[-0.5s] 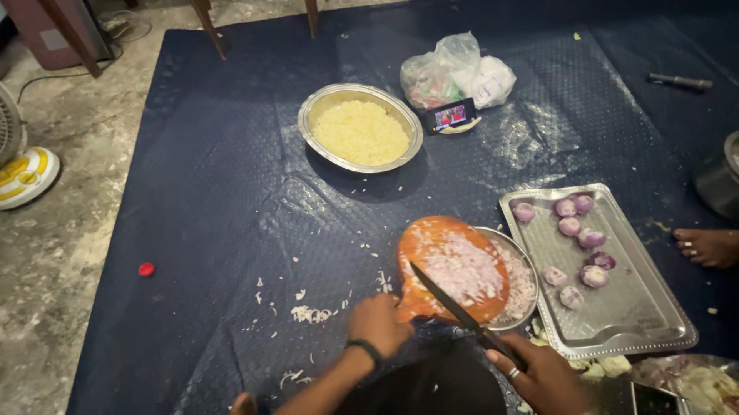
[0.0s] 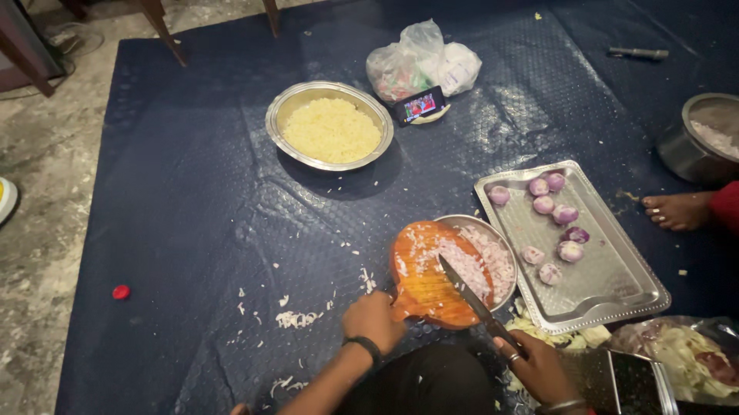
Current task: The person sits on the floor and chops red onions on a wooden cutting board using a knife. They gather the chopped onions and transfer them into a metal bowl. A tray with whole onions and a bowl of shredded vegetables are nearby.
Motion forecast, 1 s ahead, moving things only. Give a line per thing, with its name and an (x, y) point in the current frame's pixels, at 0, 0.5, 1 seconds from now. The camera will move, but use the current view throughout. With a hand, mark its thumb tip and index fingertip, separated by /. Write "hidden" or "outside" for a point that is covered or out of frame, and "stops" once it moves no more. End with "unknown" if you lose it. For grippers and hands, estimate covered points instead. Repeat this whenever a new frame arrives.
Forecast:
pile of chopped onions: (466, 269) (489, 261) (489, 261)
left hand: (400, 320)/(393, 307) (382, 325)/(374, 311) (397, 323)/(386, 316)
right hand: (499, 342)/(502, 340) (498, 327)/(499, 318) (495, 321)/(505, 326)

